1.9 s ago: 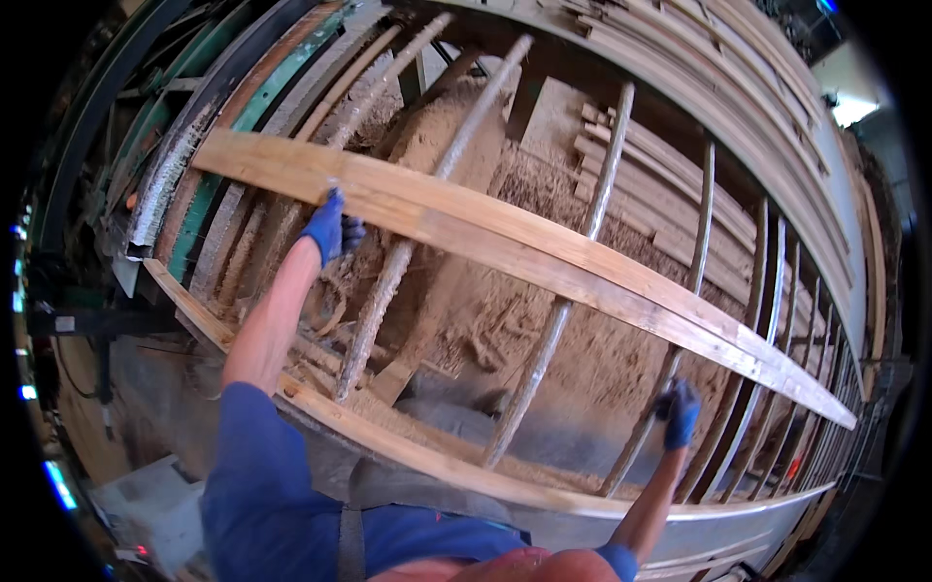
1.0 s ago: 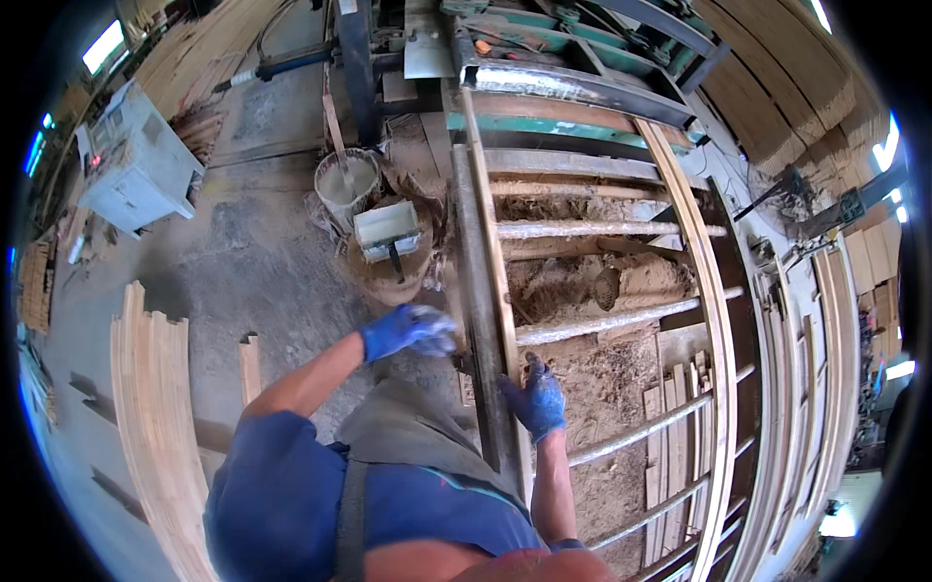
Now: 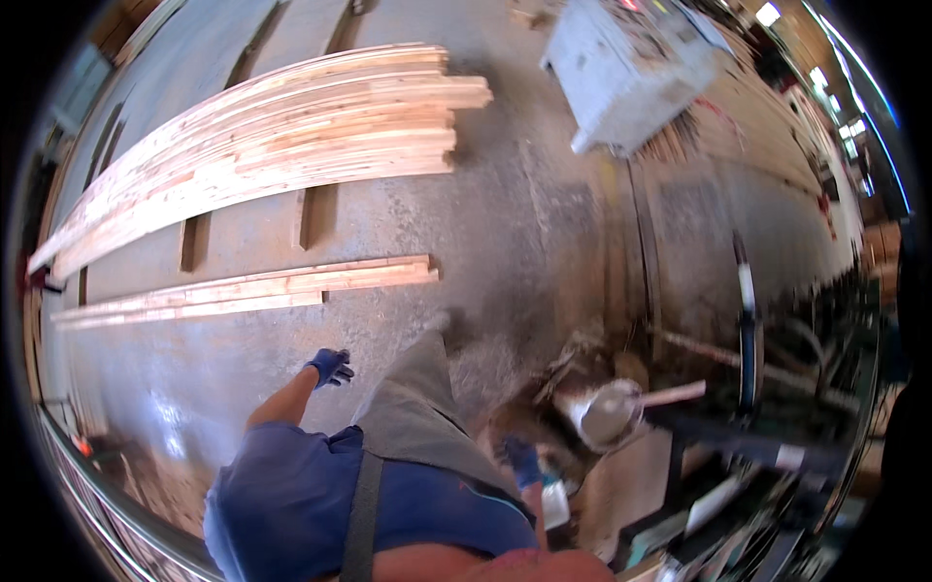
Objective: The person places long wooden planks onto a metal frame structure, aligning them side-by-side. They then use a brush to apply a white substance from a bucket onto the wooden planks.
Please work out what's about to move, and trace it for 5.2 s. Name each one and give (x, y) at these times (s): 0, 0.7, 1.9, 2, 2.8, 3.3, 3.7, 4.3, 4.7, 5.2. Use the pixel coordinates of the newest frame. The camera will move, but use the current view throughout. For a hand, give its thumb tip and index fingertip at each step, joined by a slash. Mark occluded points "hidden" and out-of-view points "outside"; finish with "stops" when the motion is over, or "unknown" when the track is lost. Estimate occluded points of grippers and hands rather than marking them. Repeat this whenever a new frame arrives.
thick bundle of long wooden planks: (277, 128) (277, 128) (358, 148) (357, 144) (391, 133) (379, 122) (368, 91) (342, 79) (326, 106) (324, 184)
left hand: (349, 351)/(350, 362) (393, 213)/(405, 225) (429, 123)/(411, 129) (424, 120)/(410, 130) (455, 101)/(458, 112) (456, 101)/(455, 112) (456, 77)/(455, 87) (458, 84)/(463, 86) (442, 123)/(444, 112) (455, 200)/(455, 189)
right hand: (510, 442)/(504, 440) (580, 188)/(576, 195) (489, 113)/(482, 126) (489, 112)/(482, 126) (493, 109)/(491, 121) (469, 99)/(466, 100) (502, 61)/(495, 64) (500, 46)/(498, 55) (481, 81)/(479, 89) (501, 155)/(501, 164)

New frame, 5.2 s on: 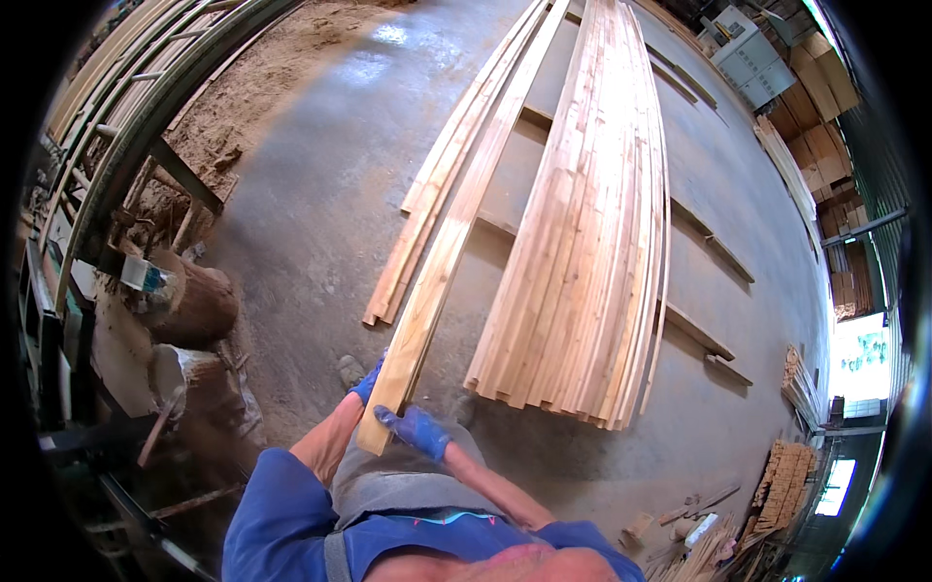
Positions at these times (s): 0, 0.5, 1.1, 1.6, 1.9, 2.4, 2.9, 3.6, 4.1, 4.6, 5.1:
thick bundle of long wooden planks: (459, 226) (363, 181) (330, 138) (290, 93) (278, 70) (199, 42) (186, 67) (119, 119) (116, 120) (116, 131) (114, 117)
left hand: (390, 355)/(408, 365) (257, 352)/(273, 364) (202, 393)/(214, 407) (198, 225)/(210, 241) (158, 205)/(166, 221) (110, 120)/(113, 128) (98, 163)/(99, 168) (111, 135)/(117, 152) (114, 127)/(119, 147) (104, 121)/(106, 141) (96, 146)/(90, 144)
right hand: (378, 409)/(385, 412) (390, 306)/(384, 321) (326, 156)/(308, 163) (274, 144)/(264, 151) (222, 137)/(218, 144) (144, 104)/(141, 109) (123, 117)/(119, 126) (139, 73)/(136, 70) (144, 60)/(136, 60) (146, 63)/(138, 62) (162, 62)/(149, 64)

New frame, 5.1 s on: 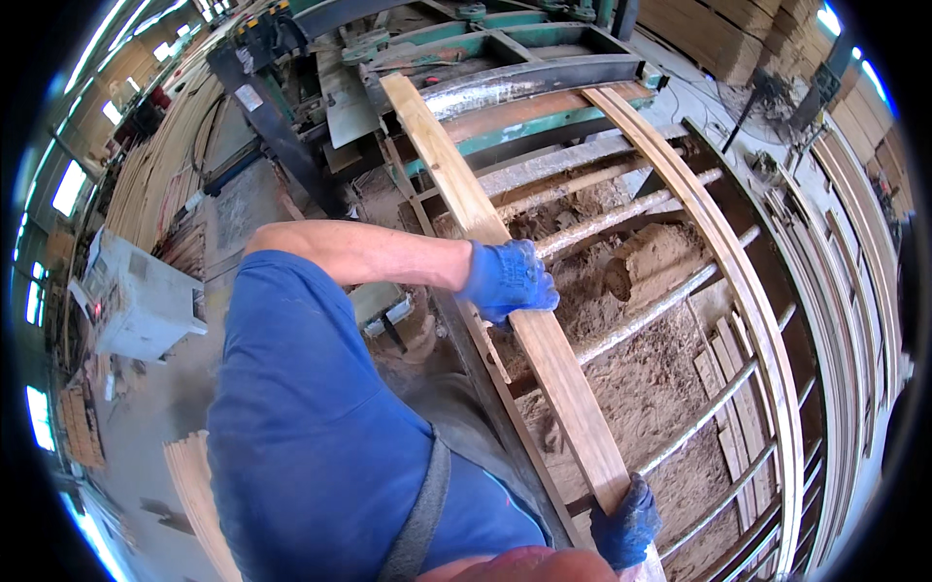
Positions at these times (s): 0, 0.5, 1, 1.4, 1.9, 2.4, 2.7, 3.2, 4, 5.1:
thick bundle of long wooden planks: (561, 378) (579, 387) (575, 380) (563, 334) (550, 341) (582, 389) (565, 369) (565, 369) (557, 356) (609, 347)
left hand: (509, 322)/(542, 301) (530, 362)/(570, 334) (537, 367)/(566, 343) (558, 395)/(578, 382) (551, 398)/(575, 384) (563, 361)/(582, 348) (525, 340)/(558, 314) (532, 321)/(563, 304) (513, 360)/(507, 348) (548, 352)/(568, 317)
right hand: (594, 508)/(634, 481) (617, 515)/(647, 489) (594, 389)/(582, 395) (611, 428)/(600, 427) (630, 463)/(641, 440) (595, 498)/(635, 474) (582, 474)/(619, 453) (578, 472)/(623, 433) (581, 470)/(627, 428) (653, 391)/(679, 378)

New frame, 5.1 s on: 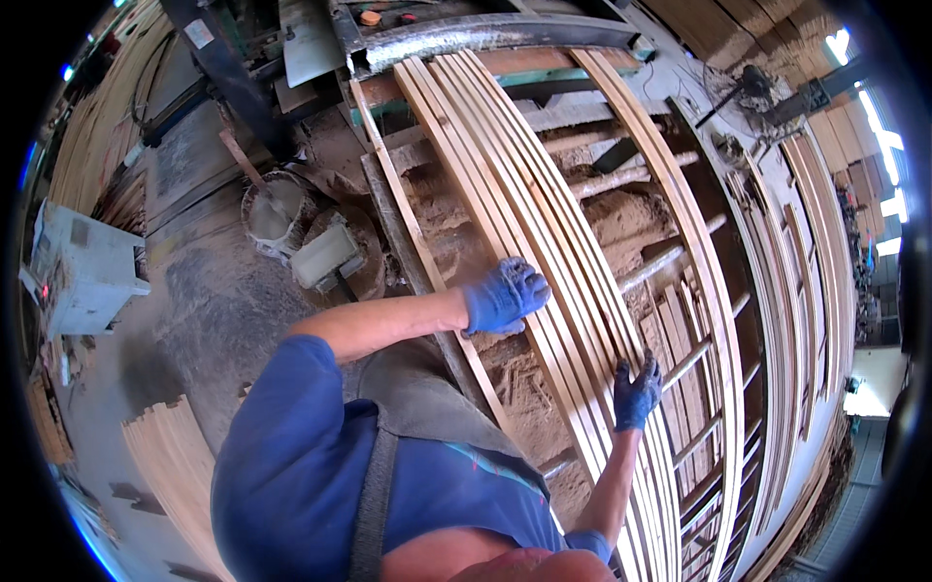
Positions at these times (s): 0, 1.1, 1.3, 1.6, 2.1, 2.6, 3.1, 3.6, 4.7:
thick bundle of long wooden planks: (582, 320) (684, 515) (684, 515) (684, 515) (684, 515) (684, 515) (684, 515) (684, 515) (663, 473)
small bundle of long wooden planks: (546, 335) (584, 509) (580, 507) (506, 395) (493, 378) (602, 511) (604, 505) (570, 515) (590, 528)
left hand: (524, 324)/(547, 290) (469, 317)/(510, 300) (471, 323)/(512, 305) (488, 342)/(522, 323) (493, 320)/(511, 290) (562, 335)/(554, 324) (519, 360)/(546, 328) (492, 365)/(515, 344) (609, 293)/(606, 276)
right hand: (621, 366)/(646, 356) (533, 422)/(551, 420) (545, 419)/(550, 427) (535, 433)/(547, 435) (526, 447)/(534, 425) (552, 444)/(575, 425) (554, 436)/(587, 424) (537, 445)/(550, 449) (647, 382)/(645, 391)

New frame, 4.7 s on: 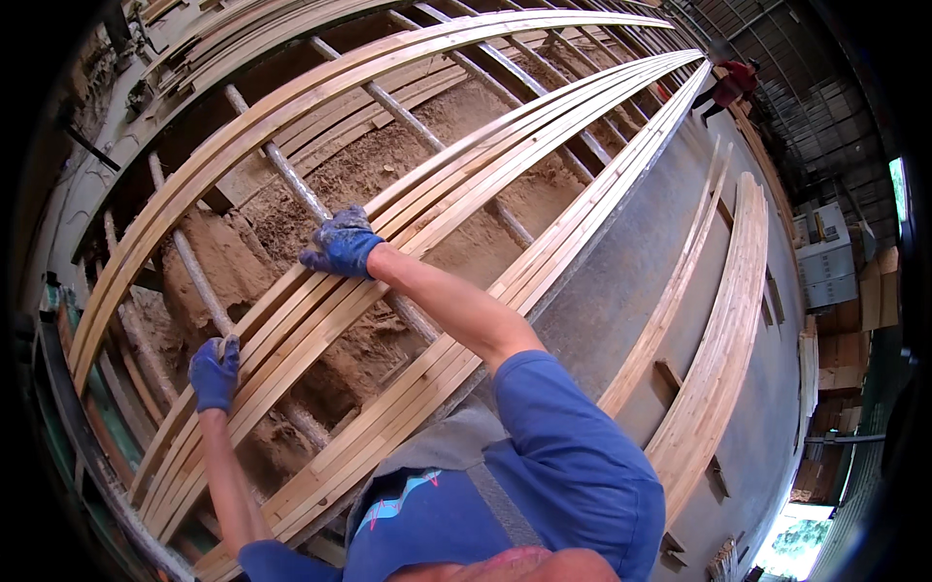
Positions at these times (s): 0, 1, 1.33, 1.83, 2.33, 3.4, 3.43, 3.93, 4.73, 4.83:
thick bundle of long wooden planks: (422, 211) (469, 245) (455, 241) (415, 141) (415, 141) (415, 141) (415, 141) (660, 77) (661, 89) (660, 91)
left hand: (237, 348)/(225, 349) (263, 409)/(268, 425) (261, 412)/(262, 423) (240, 389)/(240, 390) (385, 235)/(369, 222) (679, 110)/(674, 104) (678, 107)/(673, 101) (650, 74)/(640, 77) (666, 92)/(654, 78) (670, 92)/(657, 77)
right hand: (310, 264)/(327, 250) (343, 376)/(353, 347) (338, 377)/(349, 349) (321, 326)/(327, 310) (619, 274)/(613, 267) (691, 232)/(689, 235) (696, 215)/(694, 218) (694, 103)/(690, 101) (655, 80)/(647, 84) (652, 82)/(647, 89)

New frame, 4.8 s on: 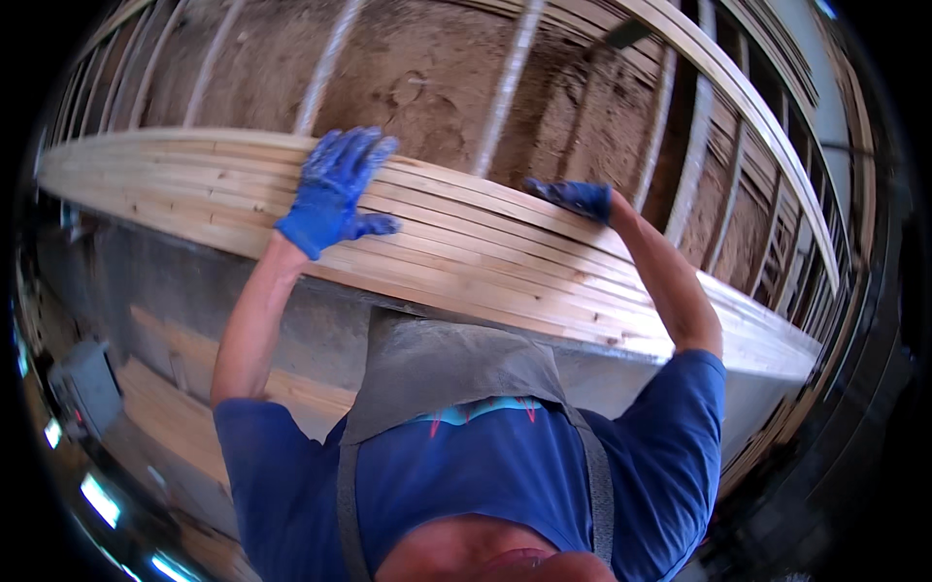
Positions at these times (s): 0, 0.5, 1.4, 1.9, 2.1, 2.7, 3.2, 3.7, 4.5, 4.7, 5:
thick bundle of long wooden planks: (459, 207) (408, 161) (330, 143) (379, 75) (416, 104) (615, 191) (615, 207) (629, 175) (459, 193) (327, 176) (288, 175)
left hand: (398, 222)/(395, 144) (419, 213)/(410, 120) (416, 217)/(437, 121) (438, 98)/(441, 40) (405, 102)/(404, 67) (372, 98)/(384, 92) (417, 141)/(437, 114) (418, 122)/(442, 72) (460, 211)/(454, 144) (430, 203)/(402, 137) (410, 190)/(382, 132)
right hand: (538, 191)/(527, 197) (554, 175)/(541, 184) (554, 187)/(545, 190) (583, 103)/(565, 97) (544, 101)/(547, 115) (573, 159)/(595, 150) (675, 223)/(656, 220) (676, 197)/(653, 198) (608, 223)/(609, 231) (603, 210)/(612, 224) (546, 167)/(554, 158)

